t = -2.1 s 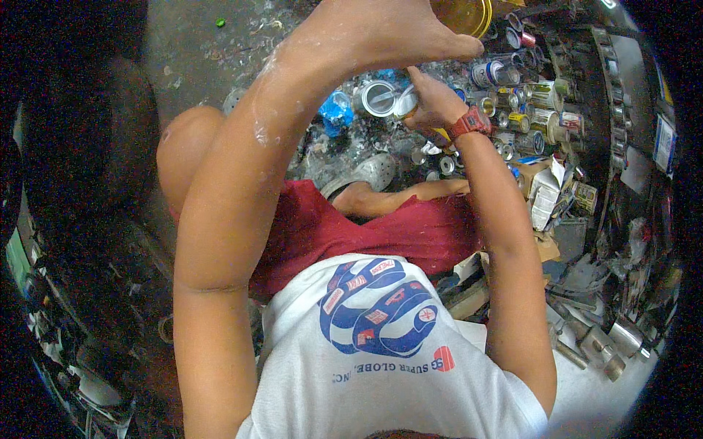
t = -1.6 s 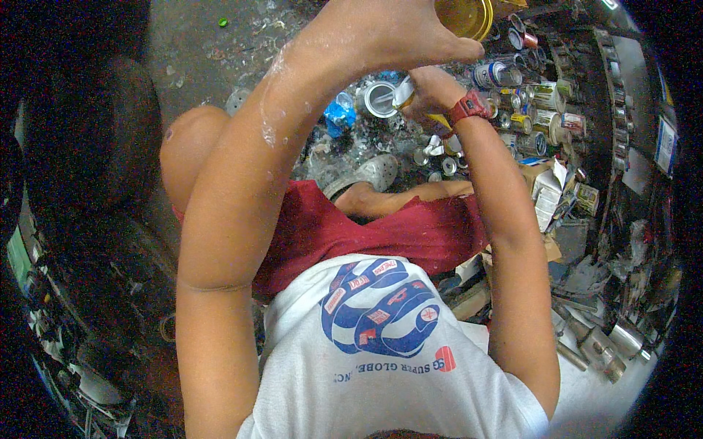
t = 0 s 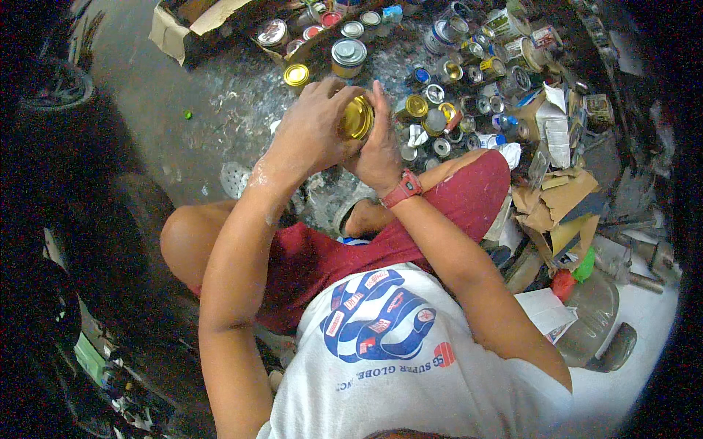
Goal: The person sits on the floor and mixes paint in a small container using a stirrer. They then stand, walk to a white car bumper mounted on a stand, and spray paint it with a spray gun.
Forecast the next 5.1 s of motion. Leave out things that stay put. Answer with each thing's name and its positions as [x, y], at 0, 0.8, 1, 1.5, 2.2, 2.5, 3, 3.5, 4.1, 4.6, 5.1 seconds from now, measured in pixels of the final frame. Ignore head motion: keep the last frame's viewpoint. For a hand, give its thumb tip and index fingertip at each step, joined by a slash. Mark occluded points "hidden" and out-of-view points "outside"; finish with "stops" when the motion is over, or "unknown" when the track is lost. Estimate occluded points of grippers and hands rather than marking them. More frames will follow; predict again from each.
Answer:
large gold paint can: [351, 138] [398, 68] [385, 65] [384, 76] stops
large gold can lid: [355, 116] [410, 48] [395, 51] [387, 61] stops
open mixing can of grey paint: [341, 121] [341, 121] [341, 121] [341, 121] [341, 121] [341, 121] [341, 121] [346, 120] [356, 114] [360, 112] [362, 111]
flat metal stirrer: [353, 112] [353, 112] [353, 112] [356, 112] [350, 111] [353, 113] [350, 115] [352, 112] [367, 110] [373, 105] [375, 102]
left hand: [353, 140]/[358, 92] [253, 97]/[250, 49] [255, 103]/[259, 56] [249, 111]/[248, 67] [264, 138]/[253, 100] [270, 141]/[259, 107] [355, 155]/[332, 147] [355, 151]/[328, 130] [361, 145]/[338, 123] [363, 144]/[341, 122] [364, 146]/[344, 122]
right hand: [329, 145]/[379, 83] [393, 55]/[426, 43] [384, 63]/[413, 46] [360, 114]/[360, 106] [347, 113]/[350, 109] [348, 117]/[351, 113] [351, 116]/[351, 112] [353, 116]/[352, 113] [366, 110]/[367, 110] [369, 106]/[372, 106] [372, 101]/[374, 102]

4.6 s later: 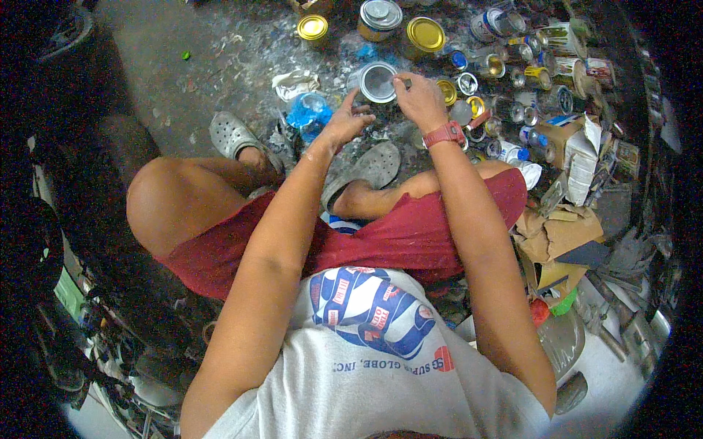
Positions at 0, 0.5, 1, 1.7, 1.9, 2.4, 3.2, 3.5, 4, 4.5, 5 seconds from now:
small gold can with yellow label: [446, 91] [446, 91] [434, 95] [417, 102] [403, 112] [391, 94] [393, 47] [393, 66] hidden hidden hidden
left hand: [374, 119]/[355, 88] [375, 121]/[358, 88] [363, 122]/[343, 93] [387, 135]/[374, 104] [413, 136]/[394, 105] [362, 76]/[382, 91] [384, 70]/[384, 22] [393, 70]/[400, 30] [398, 76]/[402, 29] [381, 74]/[379, 37] [382, 76]/[382, 38]
right hand: [392, 80]/[394, 79] [396, 75]/[399, 76] [413, 75]/[432, 63] [420, 103]/[447, 70] [413, 97]/[443, 70] [402, 104]/[399, 65] [396, 72]/[421, 35] [393, 72]/[424, 39] [396, 68]/[421, 33] [395, 74]/[413, 44] [392, 74]/[413, 41]

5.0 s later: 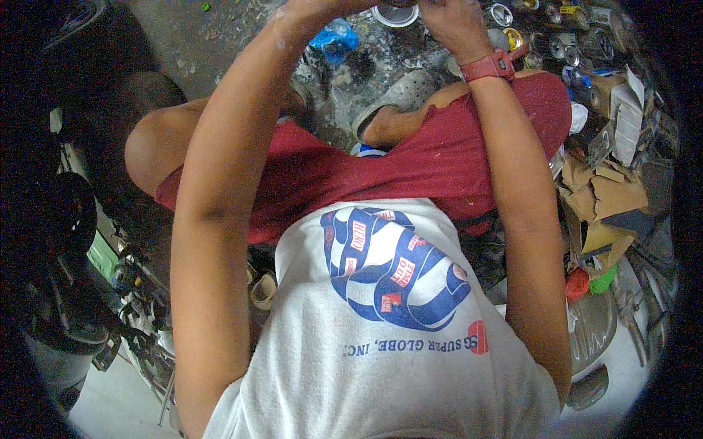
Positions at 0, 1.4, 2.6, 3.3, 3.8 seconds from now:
small gold can with yellow label: hidden hidden outside [476, 2] [476, 2]
left hand: outside outside outside outside [398, 32]/[370, 19]
right hand: outside outside outside [427, 3]/[425, 0] [408, 9]/[408, 5]

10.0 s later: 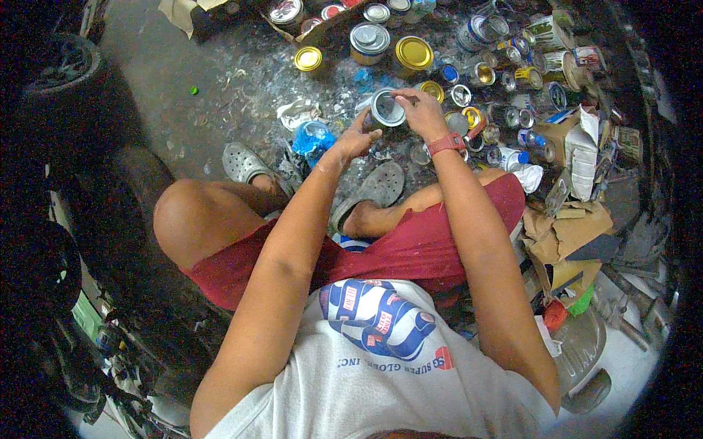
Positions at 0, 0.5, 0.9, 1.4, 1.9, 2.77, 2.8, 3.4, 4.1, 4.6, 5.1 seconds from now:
open mixing can of grey paint: [388, 109] [386, 110] [383, 111] [378, 118] [378, 118] [378, 118] [378, 118] [358, 117] [353, 114] [353, 114] [353, 104]
flat metal stirrer: [402, 101] [401, 103] [396, 104] [392, 109] [391, 106] [394, 107] [394, 107] [372, 108] [372, 104] [372, 104] [378, 92]
cup covered with blue strainer cloth: [313, 139] [313, 139] [313, 139] [313, 139] [315, 136] [297, 144] [295, 144] [281, 148] [283, 147] [278, 150] [305, 144]
left hand: [382, 133]/[368, 105] [382, 134]/[369, 105] [379, 136]/[363, 108] [362, 160]/[353, 141] [328, 148]/[297, 128] [310, 161]/[284, 135] [309, 161]/[282, 136] [295, 164]/[268, 141] [300, 163]/[269, 140] [297, 165]/[265, 144] [318, 165]/[299, 133]
right hand: [397, 99]/[396, 98] [393, 103]/[394, 102] [388, 104]/[390, 101] [386, 105]/[389, 104] [386, 103]/[386, 100] [390, 113]/[420, 109] [382, 122]/[415, 111] [351, 133]/[375, 93] [310, 144]/[316, 126] [330, 144]/[353, 120] [341, 124]/[367, 84]

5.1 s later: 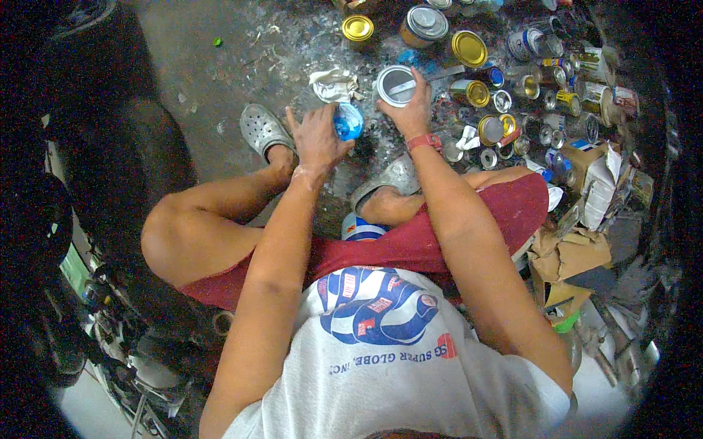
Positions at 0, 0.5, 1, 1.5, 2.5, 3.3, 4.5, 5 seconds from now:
open mixing can of grey paint: [397, 86] [410, 119] [403, 129] [398, 127] [401, 126] [406, 132] [411, 135] [409, 142]
flat metal stirrer: [426, 79] [414, 82] [392, 85] [379, 81] [380, 81] [381, 83] hidden hidden
cup covered with blue strainer cloth: [347, 121] [382, 121] [387, 119] [387, 122] [389, 123] [389, 125] stops
left hand: [349, 142]/[335, 105] [378, 138]/[371, 103] [379, 135]/[373, 100] [377, 130]/[375, 101] [379, 132]/[378, 103] [374, 125]/[381, 103] stops
right hand: [380, 104]/[415, 68] [417, 144]/[410, 83] [421, 148]/[399, 98] [401, 115]/[393, 101] [402, 112]/[398, 101] [404, 113]/[400, 100] [406, 122]/[401, 107] [403, 138]/[396, 116]

